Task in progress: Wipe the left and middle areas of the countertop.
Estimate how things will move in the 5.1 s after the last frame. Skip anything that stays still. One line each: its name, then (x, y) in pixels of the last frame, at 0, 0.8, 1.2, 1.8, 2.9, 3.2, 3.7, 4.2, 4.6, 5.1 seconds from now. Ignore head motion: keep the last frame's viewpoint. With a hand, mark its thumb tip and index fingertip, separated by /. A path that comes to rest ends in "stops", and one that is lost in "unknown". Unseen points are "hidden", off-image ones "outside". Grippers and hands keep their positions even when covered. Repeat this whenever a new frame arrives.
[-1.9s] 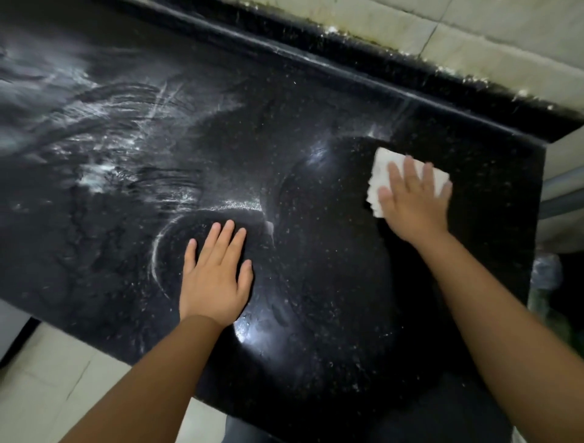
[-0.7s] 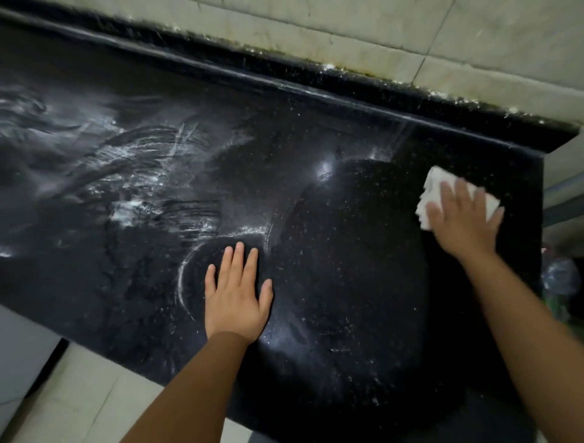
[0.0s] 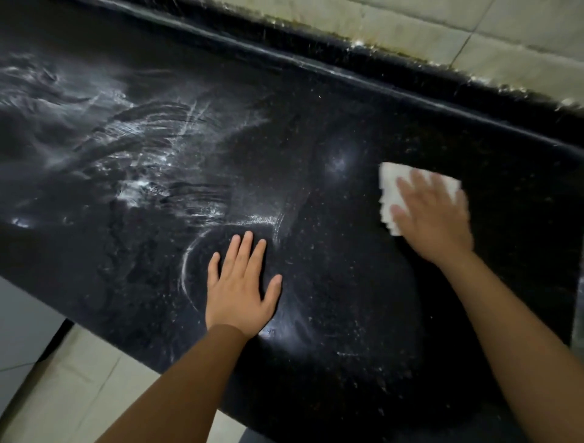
folded white cloth: (417, 199) (318, 214) (399, 196) (473, 213) (463, 350) (383, 412) outside (206, 338) (291, 371) (196, 377)
left hand: (278, 271)/(260, 239) (280, 274)/(259, 235) (279, 274)/(258, 233) (273, 272)/(260, 236) (197, 310)/(213, 265) (176, 303)/(194, 264) (210, 333)/(224, 310) (134, 270)/(139, 232) (135, 268)/(137, 228) (126, 270)/(145, 251)
right hand: (392, 203)/(399, 175) (302, 235)/(299, 210) (371, 200)/(378, 171) (450, 215)/(454, 187) (432, 330)/(471, 320) (344, 407)/(395, 363) outside (180, 331)/(209, 311) (250, 369)/(314, 329) (179, 375)/(197, 328)

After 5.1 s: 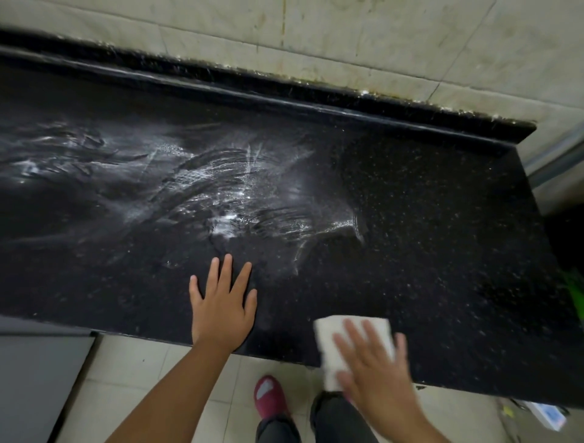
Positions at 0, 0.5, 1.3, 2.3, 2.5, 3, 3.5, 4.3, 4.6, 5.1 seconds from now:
folded white cloth: (355, 352) (283, 300) (288, 271) (364, 248) (330, 206) (329, 302) (348, 210) (321, 264) (325, 333) (405, 271)
left hand: (253, 290)/(245, 276) (245, 295)/(243, 288) (225, 261)/(213, 240) (228, 260)/(212, 243) (228, 261)/(211, 241) (228, 259)/(212, 243) (226, 261)/(212, 242) (224, 263)/(215, 240) (228, 269)/(222, 253) (250, 252)/(233, 230)
right hand: (339, 357)/(335, 317) (269, 298)/(273, 287) (278, 273)/(277, 265) (347, 247)/(345, 238) (312, 211)/(313, 190) (323, 315)/(313, 299) (332, 215)/(335, 194) (301, 270)/(309, 258) (310, 326)/(312, 324) (386, 265)/(405, 251)

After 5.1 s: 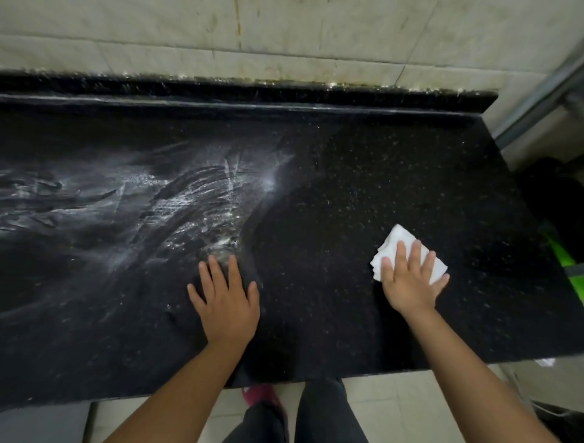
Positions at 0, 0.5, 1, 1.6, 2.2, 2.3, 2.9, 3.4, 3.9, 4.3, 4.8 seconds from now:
folded white cloth: (406, 260) (282, 197) (367, 147) (357, 166) (250, 166) (268, 190) (265, 131) (314, 227) (248, 239) (321, 191) (325, 322)
left hand: (253, 276)/(229, 254) (252, 276)/(215, 262) (251, 279)/(216, 270) (247, 280)/(216, 276) (242, 266)/(214, 269) (243, 271)/(213, 269) (244, 278)/(214, 270) (244, 277)/(215, 271) (244, 279)/(216, 274) (250, 281)/(227, 282) (125, 312)/(112, 297)
right hand: (388, 258)/(402, 240) (266, 205)/(266, 182) (352, 153)/(357, 138) (344, 177)/(342, 161) (234, 177)/(227, 158) (256, 203)/(245, 189) (252, 140)/(253, 123) (304, 238)/(299, 232) (240, 252)/(231, 239) (307, 200)/(306, 179) (305, 328)/(302, 303)

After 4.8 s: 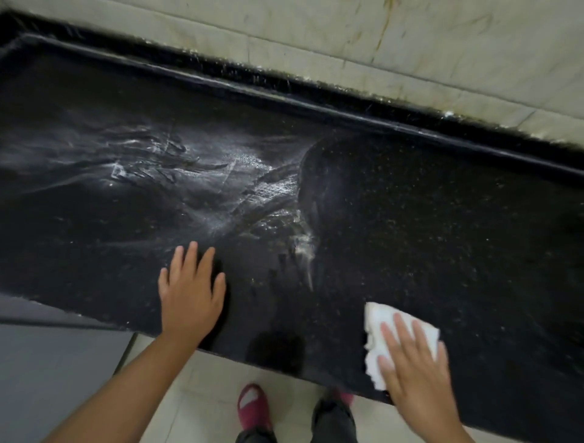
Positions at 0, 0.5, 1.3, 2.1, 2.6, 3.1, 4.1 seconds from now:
folded white cloth: (400, 347) (289, 252) (265, 302) (312, 248) (356, 261) (247, 225) (350, 221)
left hand: (220, 274)/(207, 258) (211, 265)/(197, 239) (212, 267)/(197, 241) (213, 267)/(199, 246) (215, 269)/(201, 253) stops
right hand: (379, 346)/(374, 320) (265, 256)/(279, 238) (249, 298)/(258, 285) (286, 248)/(307, 224) (326, 264)/(345, 238) (233, 234)/(236, 217) (328, 225)/(333, 218)

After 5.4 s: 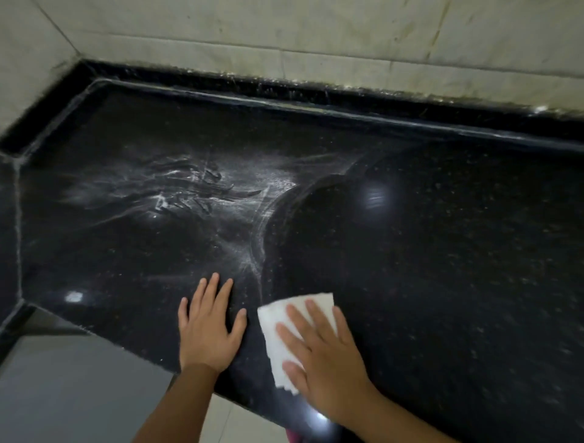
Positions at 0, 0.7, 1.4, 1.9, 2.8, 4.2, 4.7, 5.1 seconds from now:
folded white cloth: (299, 340) (296, 265) (372, 293) (311, 395) (359, 392) (250, 243) (337, 171) (249, 246)
left hand: (242, 308)/(227, 276) (237, 308)/(229, 276) (192, 296)/(193, 269) (190, 297)/(194, 264) (189, 298)/(199, 271) (193, 295)/(196, 273) stops
right hand: (292, 363)/(288, 328) (278, 276)/(277, 252) (344, 293)/(364, 266) (286, 397)/(307, 362) (333, 382)/(366, 353) (226, 253)/(238, 231) (314, 178)/(331, 158) (230, 257)/(235, 241)

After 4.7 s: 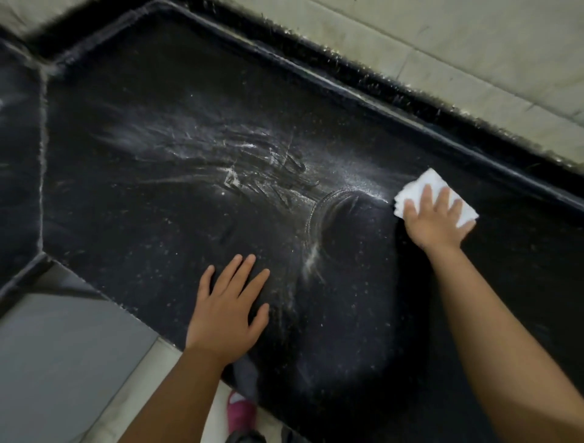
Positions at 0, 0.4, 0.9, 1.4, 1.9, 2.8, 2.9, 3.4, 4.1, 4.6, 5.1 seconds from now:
folded white cloth: (434, 201) (327, 258) (369, 214) (432, 336) (310, 345) (383, 398) (453, 383) (563, 246) (505, 253) (403, 153) (501, 229)
left hand: (264, 300)/(260, 271) (262, 300)/(259, 270) (263, 301)/(259, 272) (263, 302)/(257, 275) (267, 305)/(259, 262) (276, 307)/(261, 266) (275, 292)/(264, 258) (377, 240)/(363, 199) (370, 238)/(354, 211) (360, 238)/(348, 217) (364, 238)/(350, 216)
right hand: (409, 202)/(426, 184) (308, 268)/(307, 246) (345, 222)/(353, 195) (406, 338)/(401, 300) (296, 364)/(295, 328) (368, 405)/(359, 373) (432, 387)/(423, 358) (538, 238)/(558, 227) (481, 254)/(477, 253) (385, 153)/(394, 135) (480, 232)/(479, 216)

